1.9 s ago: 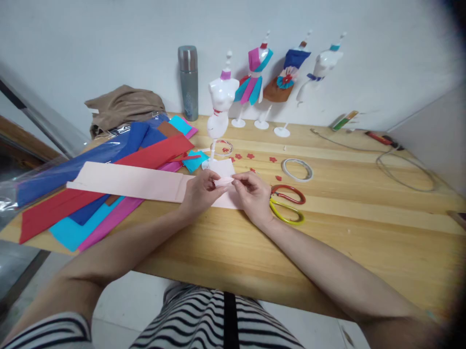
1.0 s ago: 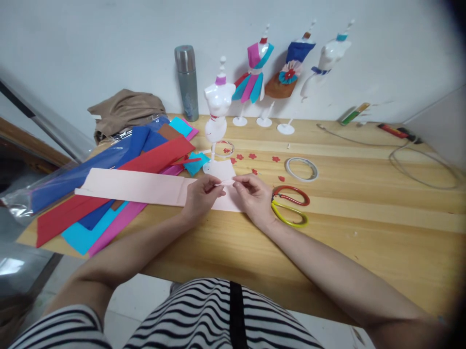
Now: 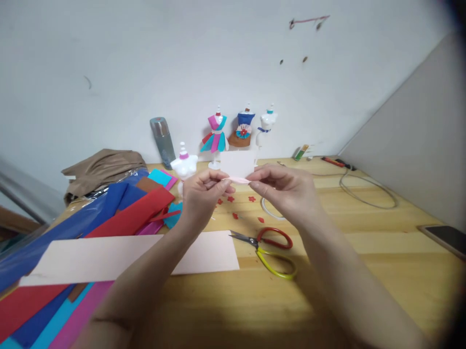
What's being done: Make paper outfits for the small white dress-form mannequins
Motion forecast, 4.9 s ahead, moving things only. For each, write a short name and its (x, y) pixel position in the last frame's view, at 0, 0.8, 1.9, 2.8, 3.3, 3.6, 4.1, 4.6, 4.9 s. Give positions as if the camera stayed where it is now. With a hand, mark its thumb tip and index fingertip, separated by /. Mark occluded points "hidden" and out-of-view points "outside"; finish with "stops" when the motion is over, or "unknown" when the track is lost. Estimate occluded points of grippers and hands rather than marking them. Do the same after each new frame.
small pale pink paper piece: (237, 166) (238, 167) (232, 170) (233, 171) (236, 173) (237, 174) (233, 175) (236, 173) (238, 173)
left hand: (231, 180)/(227, 180) (231, 182)/(227, 180) (219, 180)/(224, 177) (221, 182)/(222, 183) (227, 184)/(224, 183) (226, 182)/(224, 182) stops
right hand: (250, 180)/(249, 181) (246, 179)/(247, 179) (249, 176)/(237, 177) (252, 176)/(243, 179) (251, 179)/(247, 180) (250, 179)/(246, 177) (249, 177)/(240, 175) (246, 181)/(242, 172) (245, 183)/(242, 163)

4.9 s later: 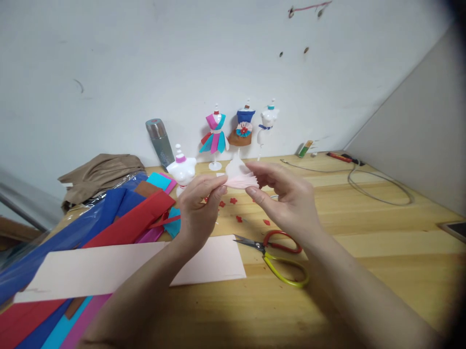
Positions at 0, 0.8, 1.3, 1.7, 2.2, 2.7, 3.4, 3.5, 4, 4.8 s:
small pale pink paper piece: (240, 176) (237, 180) (235, 179) (235, 181) (233, 182) (234, 184) (236, 185) (236, 185) (236, 190) (241, 195)
left hand: (222, 185)/(230, 180) (223, 187)/(226, 185) (220, 186)/(225, 180) (219, 187)/(226, 185) (221, 187)/(223, 183) (222, 187)/(225, 186) (224, 188)/(227, 186) (224, 188)/(226, 186) (222, 188)/(226, 188) (226, 192)/(229, 189)
right hand: (247, 187)/(243, 166) (251, 184)/(247, 184) (249, 183)/(246, 182) (248, 183)/(245, 187) (243, 184)/(244, 186) (243, 188)/(246, 190) (246, 187)/(239, 177) (246, 187)/(238, 174) (241, 194)/(232, 189) (232, 206)/(233, 179)

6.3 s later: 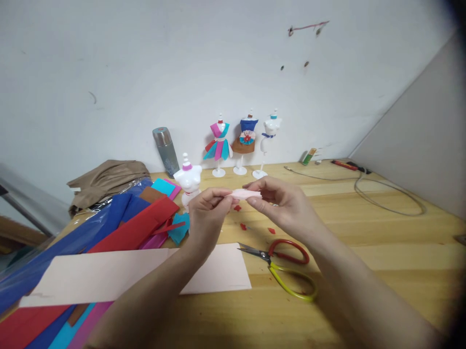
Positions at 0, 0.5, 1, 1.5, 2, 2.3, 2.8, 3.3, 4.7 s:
small pale pink paper piece: (245, 195) (244, 191) (243, 194) (242, 195) (242, 196) (243, 195) (238, 202) (241, 203) (237, 205)
left hand: (234, 196)/(231, 194) (235, 198)/(233, 195) (233, 196)/(232, 194) (234, 197)/(233, 196) (234, 199)/(233, 196) (233, 200)/(233, 197) (234, 209)/(236, 183) (253, 211)/(242, 200) (243, 208)/(248, 209)
right hand: (245, 198)/(249, 197) (247, 196)/(252, 193) (249, 195)/(251, 196) (250, 192)/(257, 198) (250, 192)/(258, 198) (252, 192)/(250, 184) (251, 199)/(244, 193) (253, 197)/(248, 193) (246, 205)/(249, 210)

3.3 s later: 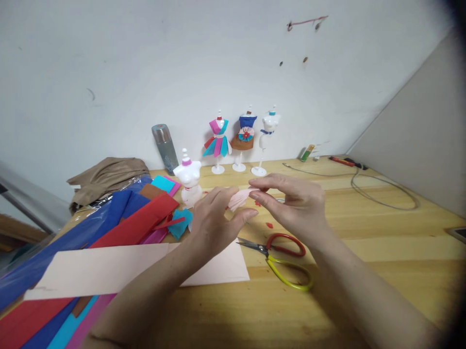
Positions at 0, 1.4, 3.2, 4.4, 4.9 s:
small pale pink paper piece: (240, 198) (236, 200) hidden (225, 284) (225, 284)
small turquoise paper piece: (181, 223) (181, 223) (181, 223) (234, 231) (239, 204)
left hand: (251, 205)/(241, 194) (241, 202)/(246, 204) unknown
right hand: (251, 191)/(246, 187) (244, 198)/(247, 204) (227, 257)/(229, 266) (232, 236)/(223, 218) (238, 203)/(243, 208)

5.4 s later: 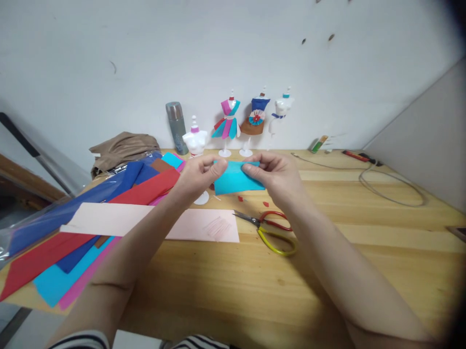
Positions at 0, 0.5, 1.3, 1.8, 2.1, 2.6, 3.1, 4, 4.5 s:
small turquoise paper piece: (238, 177) (233, 172) (234, 159) (233, 163) (233, 162) (232, 162) (232, 151) (232, 157) (232, 157)
left hand: (236, 168)/(223, 177) (222, 170)/(221, 174) (227, 161)/(218, 162) (224, 162)/(217, 164) (223, 162)/(215, 158) (220, 161)/(220, 157) (221, 162)/(217, 161) (221, 163)/(220, 159) (218, 161)/(223, 159)

